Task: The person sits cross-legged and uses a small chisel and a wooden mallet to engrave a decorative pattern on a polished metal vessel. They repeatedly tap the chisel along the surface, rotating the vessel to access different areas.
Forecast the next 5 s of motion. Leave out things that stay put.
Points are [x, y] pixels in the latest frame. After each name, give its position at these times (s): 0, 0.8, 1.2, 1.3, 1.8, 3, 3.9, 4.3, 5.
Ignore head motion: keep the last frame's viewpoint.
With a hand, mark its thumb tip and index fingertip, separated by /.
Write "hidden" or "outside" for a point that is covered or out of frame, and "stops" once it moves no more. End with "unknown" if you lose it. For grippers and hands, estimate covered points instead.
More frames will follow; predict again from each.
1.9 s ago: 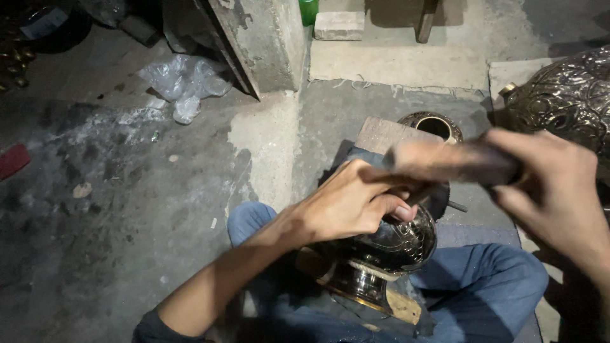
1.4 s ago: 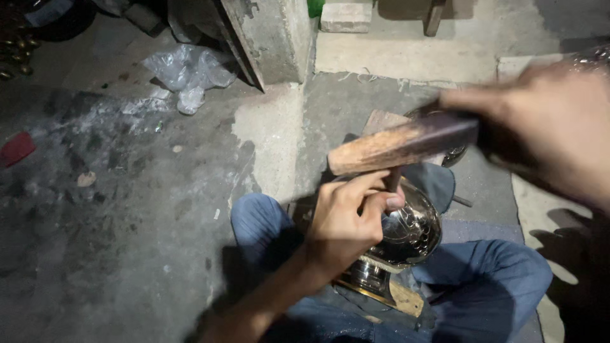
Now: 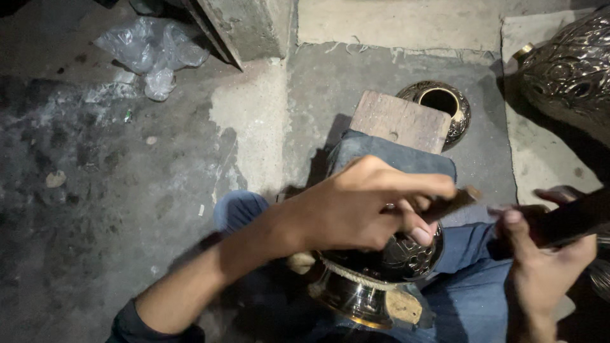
small metal chisel: [446, 206] [482, 245] [482, 272] [481, 275] [476, 271] [420, 194] [404, 203] [396, 207] [464, 223]
wooden mallet stick: [562, 221] [563, 237] [560, 281] [560, 284] [552, 282] [472, 145] [395, 186] [575, 191] [609, 211]
left hand: [425, 225]/[457, 206] [441, 247]/[500, 230] [446, 265]/[503, 258] [448, 268]/[504, 265] [435, 259]/[493, 257] [397, 206]/[422, 179] [375, 223]/[370, 208] [404, 227]/[419, 203] [417, 226]/[468, 216]
right hand: [512, 210]/[529, 203] [525, 236]/[540, 208] [525, 260]/[552, 258] [531, 263]/[556, 260] [531, 261]/[551, 250] [537, 169]/[519, 117] [466, 143]/[410, 113] [536, 223]/[574, 193] [542, 249]/[561, 214]

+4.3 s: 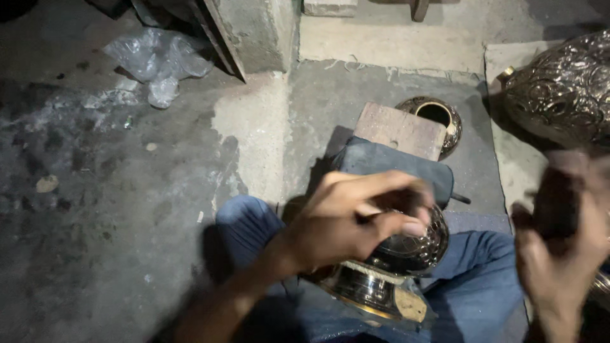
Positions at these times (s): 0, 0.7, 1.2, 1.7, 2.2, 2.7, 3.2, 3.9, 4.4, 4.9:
small metal chisel: [405, 202] [466, 219] [470, 246] [468, 266] [468, 264] [469, 273] [463, 247] [445, 230] [405, 195] [367, 205]
wooden mallet stick: [559, 195] [589, 215] [539, 260] [533, 286] [568, 291] [565, 287] [563, 256] [561, 214] [459, 128] [349, 117]
left hand: [414, 220]/[426, 198] [422, 223]/[469, 213] [439, 241]/[482, 241] [436, 264]/[481, 264] [442, 256]/[479, 260] [443, 260]/[478, 262] [434, 249]/[466, 244] [418, 227]/[444, 222] [386, 212]/[399, 203] [369, 210]/[381, 216]
right hand: [526, 225]/[559, 197] [532, 251]/[547, 219] [526, 266]/[540, 241] [534, 285]/[542, 283] [516, 267]/[558, 249] [517, 260]/[553, 245] [522, 253]/[550, 236] [524, 217]/[527, 188] [478, 165]/[470, 125] [402, 141]/[365, 117]

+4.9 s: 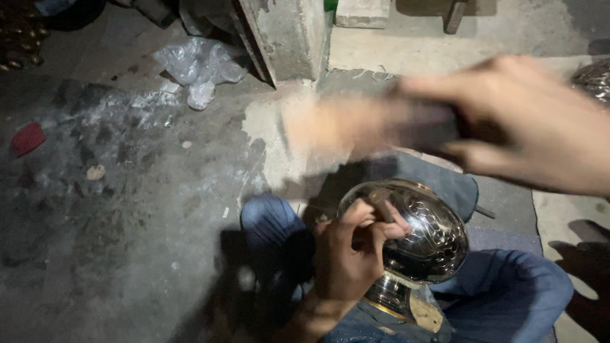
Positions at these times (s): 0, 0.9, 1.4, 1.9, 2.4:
small metal chisel: [384, 210] [327, 215] [302, 217] [330, 201] [431, 229]
wooden mallet stick: [372, 124] [351, 227] [511, 210] [536, 254] [573, 265]
left hand: [387, 215]/[398, 221] [387, 251]/[381, 237] [315, 219]/[311, 207] [339, 212]/[337, 182] [432, 249]/[461, 231]
right hand: [422, 149]/[387, 125] [396, 179]/[325, 176] [476, 234]/[481, 204] [504, 264]/[516, 270] [532, 261]/[549, 259]

